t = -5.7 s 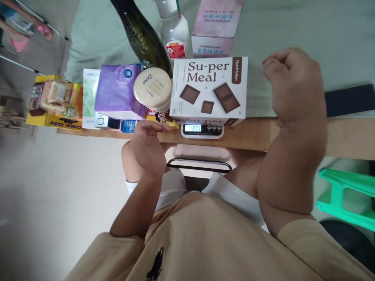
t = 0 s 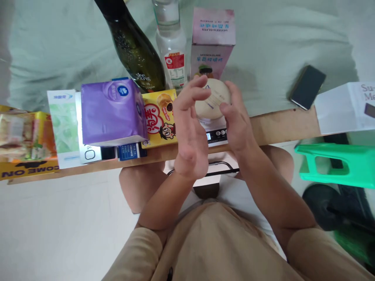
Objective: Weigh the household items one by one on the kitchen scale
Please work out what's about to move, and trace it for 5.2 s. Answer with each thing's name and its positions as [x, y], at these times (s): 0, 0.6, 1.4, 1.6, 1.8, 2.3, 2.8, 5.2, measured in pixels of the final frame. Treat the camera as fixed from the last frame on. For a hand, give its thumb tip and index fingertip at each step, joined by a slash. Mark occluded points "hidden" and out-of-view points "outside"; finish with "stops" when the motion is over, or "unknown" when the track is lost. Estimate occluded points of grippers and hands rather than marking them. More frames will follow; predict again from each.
purple tissue pack: [112, 112] [112, 112] [112, 112] [112, 112] [112, 112] [112, 112] [112, 112] [96, 121]
left hand: [192, 139]/[217, 100] [168, 132]/[169, 153] [198, 111]/[199, 122] [206, 111]/[187, 124] [209, 113]/[196, 113] [199, 117]/[191, 136] [172, 125]/[200, 141] [65, 131]/[59, 119]
right hand: [220, 105]/[223, 78] [283, 118]/[261, 126] [257, 126]/[249, 141] [253, 127]/[247, 142] [253, 127]/[246, 142] [253, 125]/[242, 138] [205, 113]/[224, 78] [135, 150]/[131, 113]

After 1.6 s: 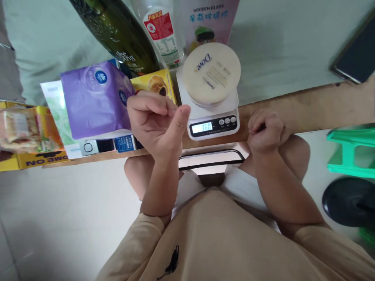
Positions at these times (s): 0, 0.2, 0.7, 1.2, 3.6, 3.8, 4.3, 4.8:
purple tissue pack: [97, 100] [97, 100] [97, 100] [97, 100] [88, 110] [94, 108] [188, 94] [201, 81]
left hand: [188, 100]/[169, 118] [194, 104]/[179, 103] [181, 109]/[176, 132] [129, 128]/[183, 141] [32, 133]/[19, 120] [22, 130]/[11, 120] [217, 178]/[196, 112] [196, 142]/[191, 91]
right hand: [265, 116]/[255, 134] [265, 116]/[254, 135] [266, 113]/[250, 129] [200, 100]/[224, 45] [120, 146]/[107, 106] [110, 150]/[101, 107] [228, 143]/[225, 99] [250, 117]/[257, 76]

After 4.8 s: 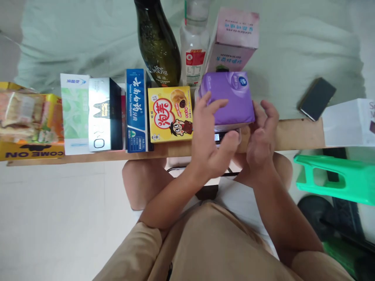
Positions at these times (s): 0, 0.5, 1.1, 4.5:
purple tissue pack: [227, 99] [234, 99] [234, 99] [335, 120]
left hand: [234, 139]/[233, 103] [188, 102]/[165, 99] [190, 105]/[198, 124] [358, 147]/[353, 127]
right hand: [260, 129]/[262, 103] [287, 138]/[272, 132] [272, 132]/[262, 130] [325, 143]/[339, 131]

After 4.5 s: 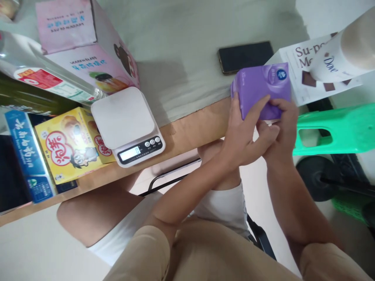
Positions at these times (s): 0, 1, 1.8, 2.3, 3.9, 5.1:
purple tissue pack: [262, 91] [256, 100] stops
yellow puff snack box: [71, 144] [71, 144] [71, 144] [71, 144] [67, 157] [89, 136]
left hand: [278, 124]/[272, 99] [204, 146]/[217, 112] [28, 229]/[30, 190] [27, 244]/[30, 201] [83, 200]/[54, 189] [105, 195]/[82, 160]
right hand: [256, 123]/[267, 104] [210, 176]/[199, 141] [93, 205]/[87, 176] [92, 202]/[90, 171] [106, 191]/[104, 159] [144, 158]/[141, 133]

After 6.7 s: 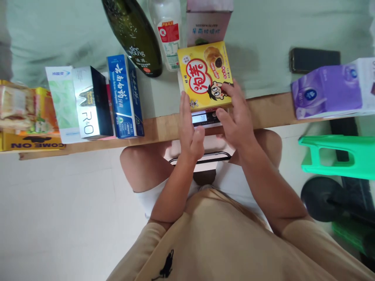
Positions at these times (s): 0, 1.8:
yellow puff snack box: [206, 76] outside
left hand: [199, 128]/[189, 93] [151, 115]/[154, 99]

